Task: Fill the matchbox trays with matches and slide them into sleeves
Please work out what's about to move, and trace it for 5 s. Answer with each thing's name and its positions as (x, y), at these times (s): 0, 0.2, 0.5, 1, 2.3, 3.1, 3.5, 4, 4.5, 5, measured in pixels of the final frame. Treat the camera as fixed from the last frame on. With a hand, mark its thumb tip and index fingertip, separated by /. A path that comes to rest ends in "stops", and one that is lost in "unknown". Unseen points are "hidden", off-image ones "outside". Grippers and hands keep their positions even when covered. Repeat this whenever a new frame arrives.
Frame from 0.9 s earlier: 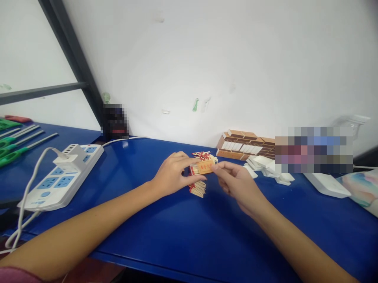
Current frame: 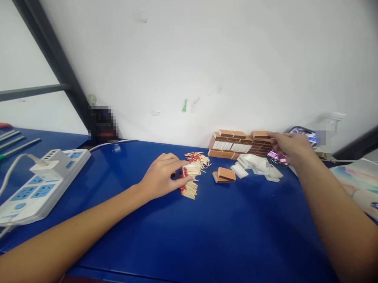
orange matchbox sleeve: (227, 174) (227, 174) (227, 174) (251, 186) (264, 189) (264, 189) (264, 189) (264, 189) (262, 189) (206, 188)
orange matchbox sleeve: (221, 179) (221, 179) (221, 179) (242, 188) hidden hidden (250, 188) stops
white matchbox tray: (191, 170) (192, 169) (193, 172) (196, 176) (205, 175) (207, 171) (216, 158) (266, 145) (258, 154) (258, 154)
bunch of red-tipped matches: (191, 169) (191, 169) (192, 171) (195, 176) hidden (205, 177) stops
left hand: (192, 178)/(190, 165) (193, 178)/(190, 164) (193, 182)/(190, 165) (195, 186)/(193, 170) (194, 180)/(195, 171) (192, 178)/(194, 171) (184, 168)/(183, 160) (173, 171)/(164, 164) (176, 172)/(167, 158) (205, 198)/(206, 178)
right hand: (267, 133)/(272, 140) (272, 135)/(276, 138) (228, 164)/(228, 158) (242, 193)/(241, 180) (213, 178)/(213, 181) (212, 168)/(219, 177) (224, 159)/(225, 166) (268, 147)/(274, 151) (261, 193)/(265, 183) (211, 193)/(202, 181)

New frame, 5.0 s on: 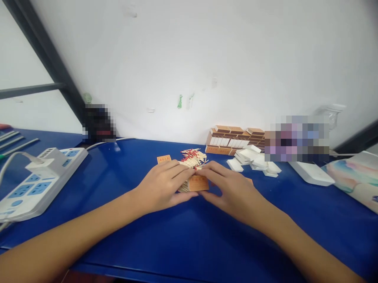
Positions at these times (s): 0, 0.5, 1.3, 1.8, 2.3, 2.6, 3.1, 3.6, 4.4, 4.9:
orange matchbox sleeve: (198, 183) (192, 168) (264, 127) (274, 128) (271, 132) hidden hidden hidden hidden hidden
white matchbox tray: hidden (180, 174) (186, 167) (187, 169) (187, 170) (188, 176) (194, 185) (202, 175) (203, 165) (208, 166)
bunch of red-tipped matches: hidden (180, 174) (186, 166) (187, 168) (187, 169) (187, 175) (193, 183) (195, 179) (200, 174) (200, 174)
left hand: (198, 193)/(199, 173) (195, 178)/(190, 164) (191, 176)/(186, 162) (190, 179)/(187, 164) (191, 181)/(188, 165) (195, 185)/(190, 169) (199, 197)/(196, 171) (183, 166)/(182, 154) (182, 167)/(181, 157) (173, 161)/(171, 152)
right hand: (205, 189)/(196, 177) (205, 168)/(201, 169) (271, 131)/(273, 137) (281, 125)/(289, 133) (278, 135)/(278, 133) (211, 177)/(203, 170) (206, 187)/(199, 185) (209, 177)/(206, 172) (208, 162)/(207, 166) (216, 163)/(212, 169)

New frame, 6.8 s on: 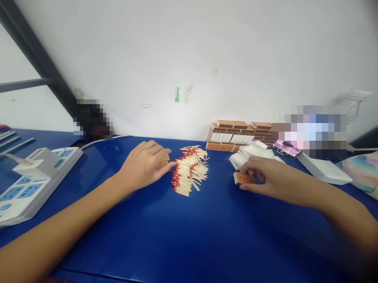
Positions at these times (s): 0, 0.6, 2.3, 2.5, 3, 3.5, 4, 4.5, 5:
orange matchbox sleeve: (245, 179) (205, 186) (271, 118) (265, 121) (262, 122) stops
white matchbox tray: hidden hidden (193, 179) (193, 181) (194, 179) (193, 180) (200, 175) (200, 171) (199, 170)
bunch of red-tipped matches: hidden hidden (192, 179) (192, 181) (193, 179) (191, 178) (197, 171) hidden hidden
left hand: (174, 164)/(171, 155) (199, 198)/(200, 175) (197, 193)/(186, 172) (197, 195)/(186, 174) (198, 193)/(188, 171) (197, 193)/(188, 169) (170, 159)/(167, 146) (167, 158)/(161, 154) (167, 160)/(161, 157)
right hand: (240, 183)/(247, 178) (209, 195)/(197, 178) (279, 115)/(285, 127) (272, 120)/(275, 125) (216, 181)/(211, 173) (209, 185)/(204, 180) (211, 181)/(209, 175) (208, 173)/(209, 174) (206, 171)/(207, 174)

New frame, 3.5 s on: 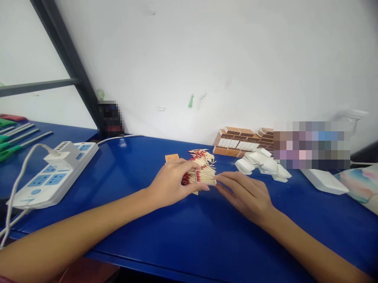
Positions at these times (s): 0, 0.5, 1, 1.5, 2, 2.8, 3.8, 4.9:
white matchbox tray: (206, 178) (212, 174) (212, 171) (212, 171) (215, 171) (217, 168) (213, 164) (234, 170)
left hand: (210, 190)/(202, 168) (183, 158)/(180, 146) (181, 157)/(173, 153) (180, 159)/(172, 156) (182, 159)/(174, 156) (182, 160)/(176, 156) (212, 183)/(208, 175) (205, 184)/(201, 182)
right hand: (220, 184)/(217, 179) (222, 180)/(220, 175) (219, 173)/(219, 174) (218, 171)/(217, 175) (220, 169)/(221, 178) (222, 166)/(223, 176) (221, 165)/(219, 175) (233, 175)/(230, 178)

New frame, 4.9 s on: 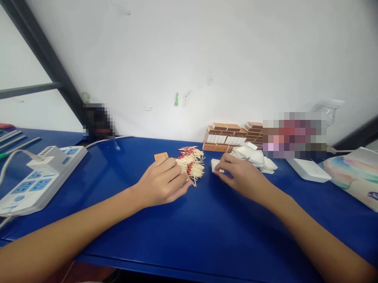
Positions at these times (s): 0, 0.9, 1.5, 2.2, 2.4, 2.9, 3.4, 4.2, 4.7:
left hand: (189, 181)/(185, 179) (181, 170)/(176, 169) (182, 171)/(175, 170) (189, 181)/(186, 180) (185, 177)/(184, 174) (179, 167)/(179, 163) (179, 167)/(179, 163) (175, 161)/(173, 160) (170, 154)/(167, 154)
right hand: (218, 171)/(217, 174) (199, 181)/(198, 183) (198, 184)/(204, 188) (199, 183)/(202, 185) (198, 187)/(199, 187) (199, 187)/(201, 190) (201, 167)/(199, 169) (186, 170)/(185, 172) (185, 175)/(180, 177)

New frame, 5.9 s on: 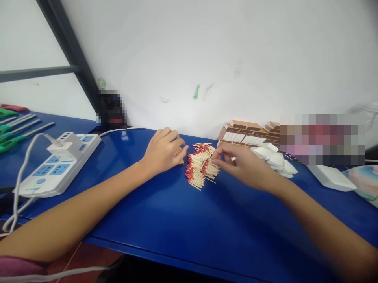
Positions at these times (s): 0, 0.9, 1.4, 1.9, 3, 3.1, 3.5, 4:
left hand: (188, 147)/(183, 147) (188, 148)/(182, 147) (188, 148)/(182, 147) (187, 147)/(182, 148) (186, 151)/(182, 145) (187, 154)/(182, 146) (185, 155)/(180, 150) (181, 164)/(172, 157)
right hand: (213, 161)/(214, 163) (204, 169)/(202, 170) (206, 166)/(206, 167) (217, 151)/(215, 148) (214, 182)/(217, 182) (215, 178)/(217, 181) (214, 174)/(217, 177) (217, 171)/(220, 174)

